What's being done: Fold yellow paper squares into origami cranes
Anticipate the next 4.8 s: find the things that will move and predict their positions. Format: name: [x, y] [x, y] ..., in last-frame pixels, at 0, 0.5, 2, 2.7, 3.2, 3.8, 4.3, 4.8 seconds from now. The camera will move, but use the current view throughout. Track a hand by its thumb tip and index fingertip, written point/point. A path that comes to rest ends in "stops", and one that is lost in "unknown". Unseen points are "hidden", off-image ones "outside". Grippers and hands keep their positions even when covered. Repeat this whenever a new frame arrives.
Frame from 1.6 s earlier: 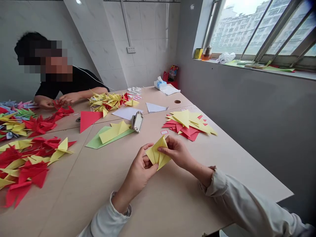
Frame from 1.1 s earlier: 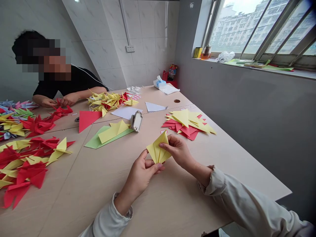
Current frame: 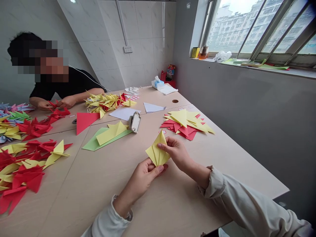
partly folded yellow origami paper: [159, 151] [160, 177] [157, 175] [152, 160] [152, 161] [155, 166] [153, 167] [152, 168]
left hand: [165, 165]/[164, 157] [150, 158]/[153, 158] [151, 154]/[153, 160] [148, 152]/[149, 154] [152, 155]/[146, 152] [155, 158]/[146, 153] [154, 158]/[145, 155] [155, 160]/[145, 156]
right hand: [159, 143]/[160, 145] [154, 174]/[154, 172] [151, 170]/[158, 167] [154, 152]/[156, 154] [154, 153]/[157, 156] [156, 148]/[159, 153] [151, 157]/[157, 157] [156, 146]/[160, 158]

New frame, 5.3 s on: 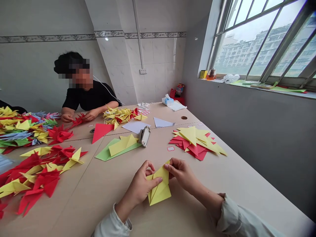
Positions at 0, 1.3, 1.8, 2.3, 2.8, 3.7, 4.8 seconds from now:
partly folded yellow origami paper: [159, 184] [161, 171] [161, 171] [164, 170] [160, 171] [157, 170] [159, 163]
left hand: [163, 177]/[153, 173] [165, 201]/[155, 167] [172, 211]/[166, 175] [172, 210]/[166, 177] [171, 212]/[164, 176] [160, 198]/[145, 170] [160, 166]/[158, 163]
right hand: [165, 164]/[170, 172] [180, 212]/[165, 173] [175, 203]/[164, 173] [180, 183]/[175, 165] [171, 202]/[161, 168] [172, 166]/[169, 166] [169, 162]/[166, 148]

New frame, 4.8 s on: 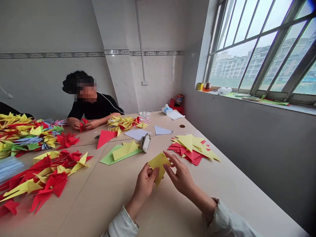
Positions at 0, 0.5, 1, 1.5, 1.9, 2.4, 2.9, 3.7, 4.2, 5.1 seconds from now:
partly folded yellow origami paper: [159, 166] [156, 162] [159, 175] [163, 163] [159, 163] [150, 162] [155, 163] [157, 168] [166, 182] [168, 180]
left hand: [159, 168]/[158, 166] [157, 169]/[154, 163] [166, 189]/[165, 171] [165, 173]/[160, 163] [157, 168]/[160, 164] [148, 163]/[150, 164] [153, 166]/[154, 169] [156, 167]/[157, 169] [166, 181]/[169, 186] [166, 178]/[169, 187]
right hand: [167, 165]/[165, 152] [164, 170]/[162, 171] [166, 186]/[167, 184] [163, 168]/[164, 169] [160, 172]/[163, 178] [158, 177]/[162, 181] [157, 175]/[154, 184] [170, 159]/[168, 159] [168, 172]/[165, 176] [169, 162]/[170, 170]

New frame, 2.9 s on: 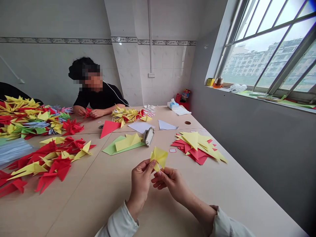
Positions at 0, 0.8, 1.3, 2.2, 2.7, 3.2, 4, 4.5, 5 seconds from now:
partly folded yellow origami paper: [158, 158] [159, 163] [169, 178] [170, 177] [170, 178] [165, 168] [163, 170] [163, 174] [166, 167]
left hand: [155, 161]/[156, 164] [158, 162]/[159, 164] [168, 178]/[171, 182] [168, 174]/[171, 184] [169, 174]/[170, 184] [163, 167]/[163, 175] [163, 167]/[167, 168] [167, 172]/[161, 160] [169, 175]/[163, 161]
right hand: [159, 170]/[155, 178] [174, 155]/[171, 154] [171, 168]/[167, 172] [173, 159]/[174, 167] [168, 167]/[174, 175] [178, 155]/[178, 161] [169, 166]/[173, 176] [165, 173]/[169, 172] [168, 169]/[173, 169]

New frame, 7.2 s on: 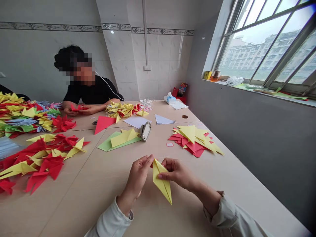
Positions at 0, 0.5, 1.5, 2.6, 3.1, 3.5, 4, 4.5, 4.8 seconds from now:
partly folded yellow origami paper: [161, 180] [159, 181] [162, 169] [158, 167] [159, 166] [160, 168] stops
left hand: [154, 157]/[157, 166] [156, 158]/[160, 167] [160, 160]/[165, 162] [160, 161]/[157, 157] [162, 175]/[156, 157] [170, 196]/[161, 164] [171, 200]/[163, 168] [170, 204]/[163, 166] [169, 205]/[162, 167]
right hand: [159, 177]/[163, 172] [156, 178]/[161, 173] [162, 165]/[165, 164] [162, 159]/[165, 164] [166, 158]/[170, 163] [165, 160]/[170, 164] [171, 158]/[168, 158] [170, 204]/[162, 169] [171, 207]/[160, 174]

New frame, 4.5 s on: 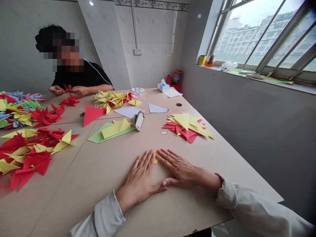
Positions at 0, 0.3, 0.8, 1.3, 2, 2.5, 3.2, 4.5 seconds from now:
partly folded yellow origami paper: [155, 157] [156, 157] [151, 158] [153, 157] [153, 158] [153, 158] [153, 159] [147, 161]
left hand: [164, 187]/[157, 154] [164, 188]/[156, 154] [145, 189]/[141, 158] [164, 196]/[156, 160] [164, 195]/[156, 160] [165, 195]/[157, 161] [164, 197]/[156, 161] [142, 192]/[134, 166]

